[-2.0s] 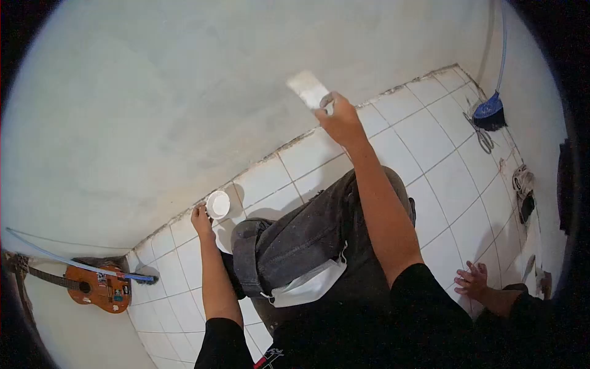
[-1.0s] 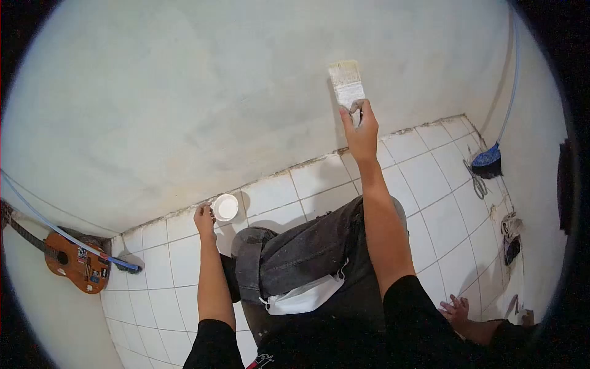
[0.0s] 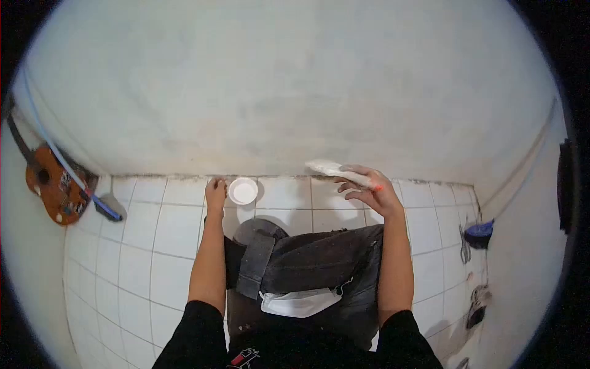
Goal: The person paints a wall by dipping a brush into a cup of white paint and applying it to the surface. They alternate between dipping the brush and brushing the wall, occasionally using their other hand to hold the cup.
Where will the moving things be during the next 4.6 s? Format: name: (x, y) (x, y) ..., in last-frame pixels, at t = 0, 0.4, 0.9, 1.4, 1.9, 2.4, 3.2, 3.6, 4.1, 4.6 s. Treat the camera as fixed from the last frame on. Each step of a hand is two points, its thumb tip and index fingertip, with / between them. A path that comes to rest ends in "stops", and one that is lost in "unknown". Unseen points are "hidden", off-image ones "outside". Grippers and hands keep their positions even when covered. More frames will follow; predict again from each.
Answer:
paintbrush with white paint and orange handle tip: (341, 173) (333, 159) (249, 159) (242, 173) (249, 171) (270, 160) (257, 142) (254, 136) (250, 141) (249, 136)
right hand: (359, 176)/(344, 169) (335, 153)/(335, 156) (253, 151)/(253, 151) (240, 172)/(245, 171) (246, 170)/(252, 170) (287, 147)/(279, 150) (258, 166)/(255, 163) (254, 150)/(251, 151) (247, 154)/(244, 150) (247, 152)/(241, 147)

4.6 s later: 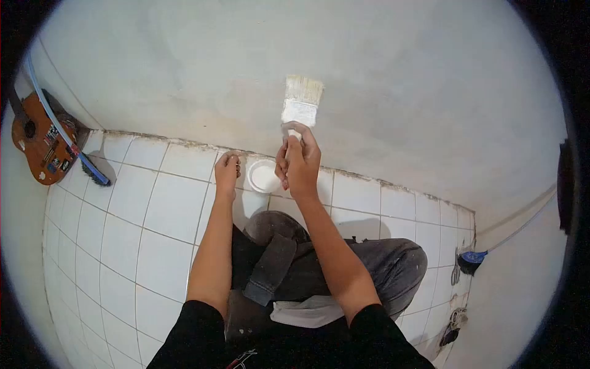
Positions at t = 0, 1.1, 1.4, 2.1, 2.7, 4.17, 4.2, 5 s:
paintbrush with white paint and orange handle tip: (298, 117) (295, 144) (314, 131) (305, 136) (298, 155) (276, 159) (276, 159) (272, 163)
right hand: (292, 137)/(284, 129) (294, 161)/(287, 155) (305, 153)/(299, 147) (302, 161)/(296, 152) (300, 161)/(292, 150) (274, 157)/(281, 152) (273, 157)/(281, 152) (268, 160)/(278, 157)

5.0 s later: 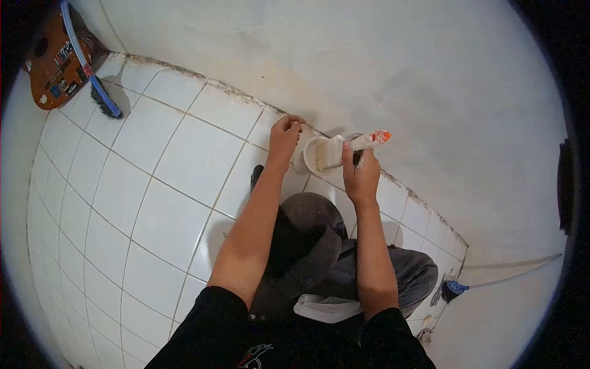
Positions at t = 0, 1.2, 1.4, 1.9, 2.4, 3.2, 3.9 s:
paintbrush with white paint and orange handle tip: (346, 149) (345, 148) (346, 148) (347, 148) (375, 148) (378, 146) (388, 139)
right hand: (345, 145)/(352, 144) (344, 144)/(351, 149) (345, 144)/(352, 147) (349, 144)/(353, 143) (397, 144)/(388, 150) (368, 178)/(372, 158) (375, 162)/(374, 154)

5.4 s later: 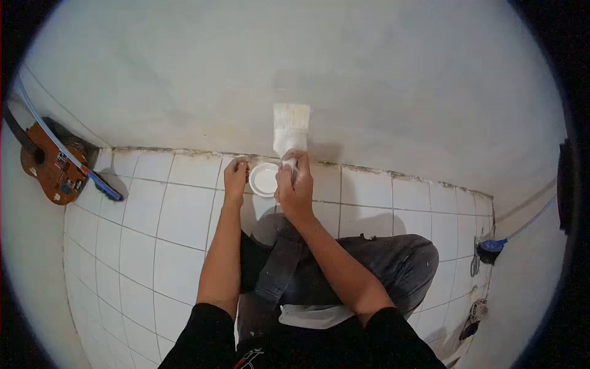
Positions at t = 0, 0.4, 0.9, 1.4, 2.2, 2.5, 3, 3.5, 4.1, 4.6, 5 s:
paintbrush with white paint and orange handle tip: (290, 144) (288, 140) (295, 131) (290, 160) (278, 163) (314, 153) (280, 165) (277, 163) (303, 153) (309, 155) (311, 173)
left hand: (245, 164)/(250, 163) (246, 163)/(249, 161) (244, 163)/(248, 162) (244, 163)/(249, 162) (243, 163)/(248, 161) (244, 163)/(248, 161) (244, 163)/(247, 163) (245, 163)/(249, 162) (244, 163)/(248, 161) (243, 165)/(248, 164) (240, 175)/(245, 174)
right hand: (288, 166)/(286, 158) (283, 157)/(283, 147) (288, 155)/(288, 144) (287, 170)/(288, 160) (287, 169)/(275, 161) (297, 156)/(302, 146) (280, 163)/(287, 165) (271, 167)/(280, 159) (320, 142)/(313, 148) (333, 149)/(319, 146) (311, 182)/(309, 167)

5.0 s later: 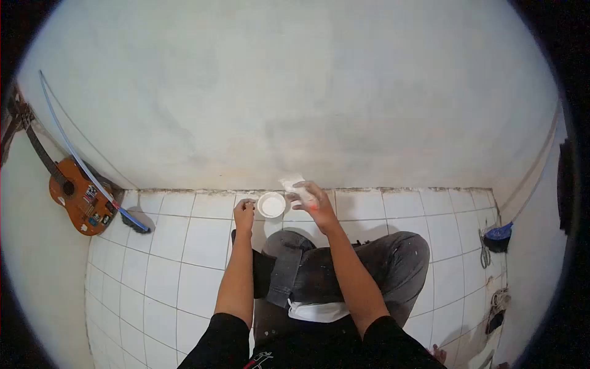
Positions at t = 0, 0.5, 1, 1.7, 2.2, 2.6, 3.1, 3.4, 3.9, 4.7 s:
paintbrush with white paint and orange handle tip: (300, 190) (301, 185) (293, 179) (296, 178) (302, 186) (300, 187) (303, 185) (298, 182) stops

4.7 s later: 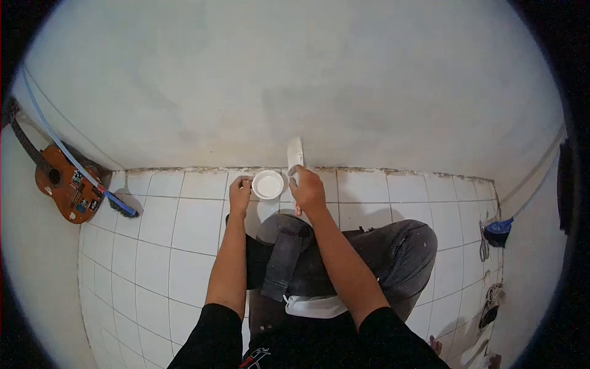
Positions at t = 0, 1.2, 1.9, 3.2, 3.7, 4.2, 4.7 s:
paintbrush with white paint and orange handle tip: (296, 164) (297, 164) (303, 165) (274, 159) (268, 166) (268, 168) (293, 157)
right hand: (294, 180)/(295, 174) (295, 180)/(296, 173) (300, 175)/(303, 168) (273, 153)/(279, 149) (264, 167)/(272, 155) (266, 168)/(270, 159) (301, 144)/(301, 148)

